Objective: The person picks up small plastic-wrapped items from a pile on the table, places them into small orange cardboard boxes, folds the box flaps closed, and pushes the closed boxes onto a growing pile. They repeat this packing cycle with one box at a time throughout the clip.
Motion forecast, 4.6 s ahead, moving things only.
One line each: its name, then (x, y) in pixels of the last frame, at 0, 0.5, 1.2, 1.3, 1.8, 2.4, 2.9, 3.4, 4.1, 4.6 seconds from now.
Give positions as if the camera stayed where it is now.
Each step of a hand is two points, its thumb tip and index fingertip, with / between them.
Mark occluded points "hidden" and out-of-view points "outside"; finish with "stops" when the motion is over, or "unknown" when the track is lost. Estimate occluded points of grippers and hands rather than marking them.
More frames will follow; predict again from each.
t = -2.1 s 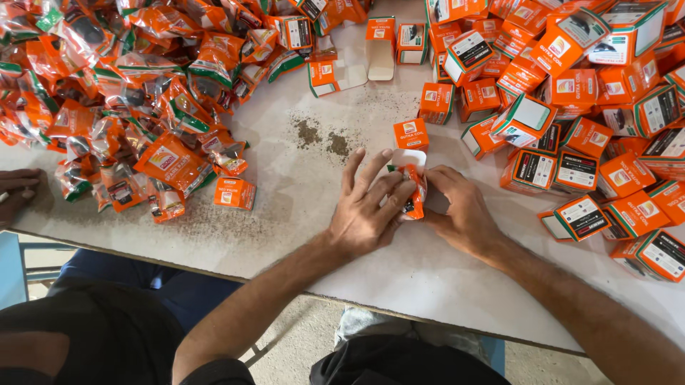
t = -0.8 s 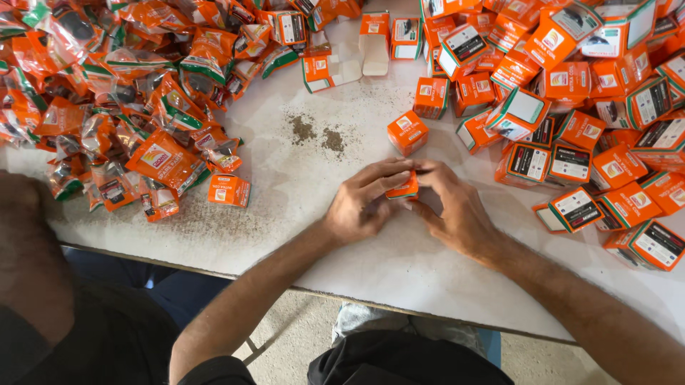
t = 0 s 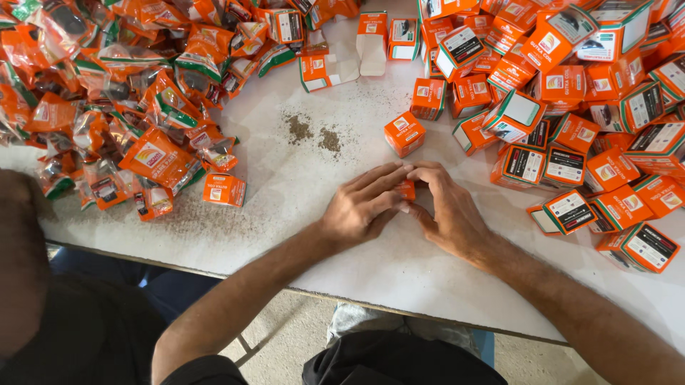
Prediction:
small orange cardboard box: (405, 189) (433, 141) (464, 125) stops
small orange cardboard box: (404, 133) (425, 109) (454, 93) stops
small orange cardboard box: (372, 37) (372, 37) (354, 26) (418, 151) (413, 164) (406, 180) (407, 177) (403, 176) (400, 175) (409, 182)
orange plastic-wrapped item: (274, 57) (274, 57) (274, 57) (274, 57) (277, 58) (335, 148) (402, 179) (396, 167) (394, 173) hidden
left hand: (404, 208)/(395, 196) (440, 168)/(428, 98) (373, 57)/(375, 46) (400, 124)/(407, 110) (290, 75)/(277, 43) (335, 170)/(338, 144) (398, 194)/(401, 170) (407, 174)/(394, 163) (385, 171)/(397, 167) (399, 180)/(406, 159)
right hand: (405, 206)/(412, 172) (410, 193)/(429, 141) (415, 179)/(453, 123) (411, 183)/(447, 128) (410, 186)/(425, 140) (405, 203)/(413, 166) (404, 208)/(416, 169) (403, 203)/(424, 157) (416, 199)/(403, 169) (407, 204)/(424, 166)

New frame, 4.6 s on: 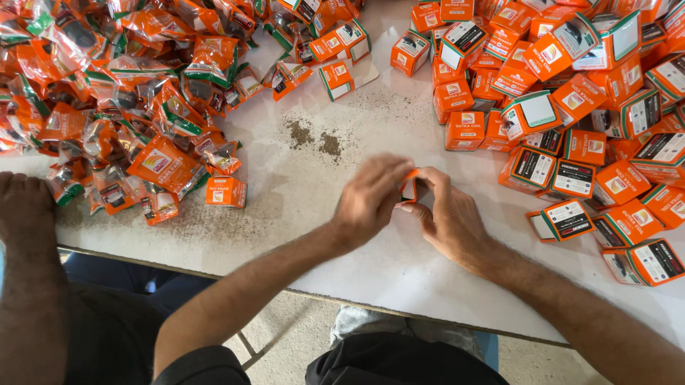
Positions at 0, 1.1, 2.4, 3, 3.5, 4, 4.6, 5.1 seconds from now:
small orange cardboard box: (409, 186) (465, 108) hidden hidden hidden hidden hidden hidden
small orange cardboard box: (337, 78) (337, 78) (421, 196) (403, 182) (403, 184) (405, 188) (403, 187) hidden
small orange cardboard box: (340, 43) (340, 43) (340, 43) (340, 43) (340, 43) (340, 43) (340, 43) (354, 66)
orange plastic-wrapped item: (289, 78) (289, 78) (407, 193) (402, 180) (401, 182) hidden hidden hidden
left hand: (400, 184)/(406, 164) (368, 127)/(360, 98) (399, 208)/(393, 202) (401, 174)/(389, 152) (391, 169)/(400, 174) (408, 203)/(408, 173) (395, 210)/(401, 196) (385, 88)/(367, 56)
right hand: (408, 207)/(424, 171) (443, 156)/(452, 131) (412, 208)/(414, 174) (405, 207)/(422, 167) (416, 203)/(409, 178) (408, 204)/(427, 170) (412, 206)/(411, 192) (411, 186)/(431, 135)

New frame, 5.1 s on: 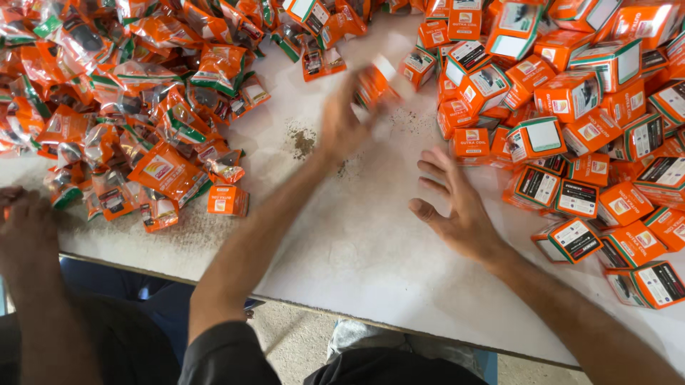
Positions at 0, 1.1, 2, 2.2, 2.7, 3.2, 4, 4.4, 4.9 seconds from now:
small orange cardboard box: (374, 88) (423, 194) (426, 192) (427, 193) (421, 199) (427, 202) (432, 179) hidden hidden
small orange cardboard box: (305, 11) (305, 11) (305, 11) (305, 11) (305, 11) (305, 11) (305, 11) (323, 49) (413, 184)
orange plastic-wrapped item: (321, 61) (310, 130) (424, 188) (421, 189) (413, 187) hidden hidden hidden hidden
orange plastic-wrapped item: hidden hidden (300, 104) (300, 104) (300, 104) (300, 104) (300, 104) (300, 104) (313, 94)
left hand: (391, 102)/(374, 71) (309, 132)/(283, 106) (421, 196)/(421, 179) (414, 186)/(412, 166) (405, 188)/(413, 176) (409, 209)/(418, 181) (398, 195)/(401, 165) (347, 81)/(335, 54) (321, 109)/(311, 77)
right hand: (415, 201)/(436, 151) (414, 205)/(428, 172) (419, 214)/(426, 184) (412, 213)/(430, 185) (415, 212)/(420, 181) (415, 212)/(437, 185) (444, 187)/(440, 174) (416, 190)/(438, 145) (410, 203)/(424, 163)

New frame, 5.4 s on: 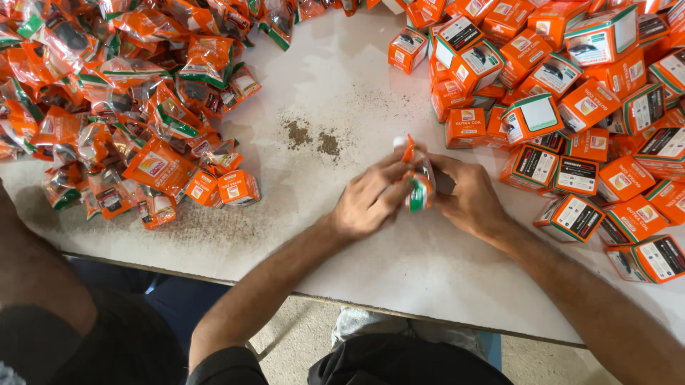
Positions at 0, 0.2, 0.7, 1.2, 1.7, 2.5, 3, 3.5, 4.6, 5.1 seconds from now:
small orange cardboard box: (415, 171) (411, 171) (411, 170) (408, 173) (408, 174) (428, 150) hidden hidden hidden hidden
orange plastic-wrapped item: (417, 180) (413, 174) (410, 168) hidden hidden hidden hidden hidden hidden hidden
left hand: (404, 191)/(410, 183) (414, 187)/(416, 160) (408, 160)/(402, 147) (407, 165)/(407, 163) (405, 191)/(406, 170) (398, 189)/(402, 159) unknown
right hand: (418, 193)/(417, 153) (415, 197)/(419, 154) (412, 193)/(431, 151) (414, 195)/(418, 164) (412, 195)/(427, 150) (448, 175)/(428, 160) (394, 244)/(384, 217) (395, 250)/(387, 238) (395, 239)/(379, 216) (393, 232)/(380, 203)

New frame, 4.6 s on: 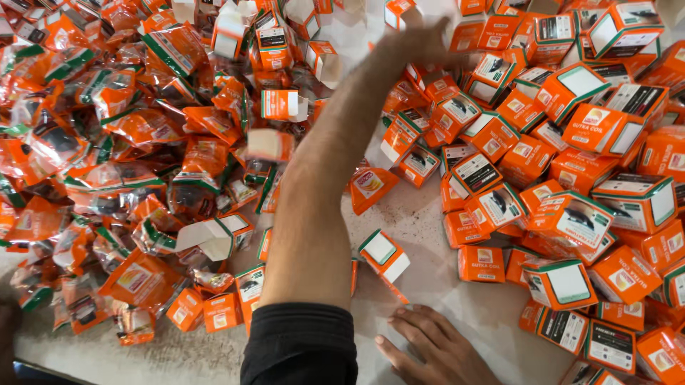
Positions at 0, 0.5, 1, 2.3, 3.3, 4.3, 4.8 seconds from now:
small orange cardboard box: (383, 257) (383, 257) (376, 253) (433, 315) (424, 319) (427, 321) (474, 294)
orange plastic-wrapped item: (370, 185) (370, 185) (370, 185) (434, 323) (420, 302) hidden hidden
right hand: (397, 359)/(381, 336) (396, 355)/(383, 324) (399, 252)/(362, 237) (431, 330)/(437, 296) (435, 330)/(431, 300) (433, 323)/(450, 299) (478, 303)/(474, 297)

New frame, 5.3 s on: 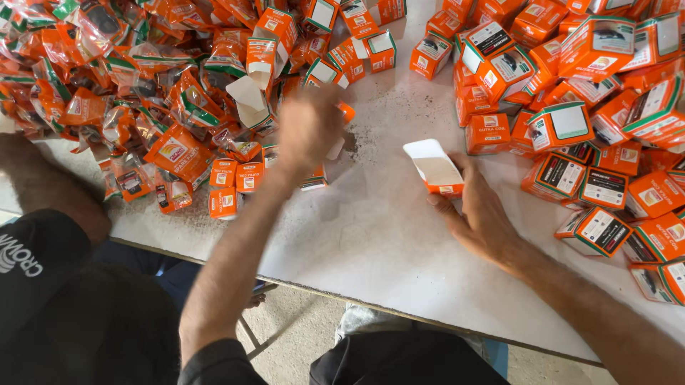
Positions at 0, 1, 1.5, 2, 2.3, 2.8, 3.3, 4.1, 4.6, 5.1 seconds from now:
small orange cardboard box: (440, 175) (431, 184) (429, 187) (428, 188) (430, 193) (439, 186) (551, 75) hidden hidden hidden
small orange cardboard box: (312, 178) (312, 178) (312, 178) (312, 178) (312, 178) (312, 178) (374, 176) (425, 191) (428, 193) (418, 186)
small orange cardboard box: (300, 140) (300, 140) (300, 140) (300, 140) (300, 140) (300, 140) (343, 129) (387, 119) stops
orange plastic-wrapped item: (294, 98) (432, 191) (428, 184) (428, 185) hidden hidden hidden hidden hidden hidden
orange plastic-wrapped item: hidden (238, 145) (238, 145) (238, 145) (238, 145) (238, 145) (238, 145) (271, 104) (428, 195) (415, 186)
left hand: (341, 119)/(349, 104) (429, 204)/(431, 181) (434, 181)/(425, 175) (426, 182)/(428, 175) (427, 218)/(435, 184) (427, 219)/(428, 203) (385, 195)/(378, 157) (295, 119)/(282, 94) (418, 206)/(421, 180) (425, 182)/(423, 171)
right hand: (430, 197)/(447, 157) (429, 214)/(442, 174) (431, 210)/(452, 174) (432, 210)/(437, 186) (435, 207)/(454, 178) (443, 207)/(441, 195) (413, 209)/(418, 165) (422, 214)/(433, 176) (421, 216)/(433, 186) (420, 214)/(442, 172)

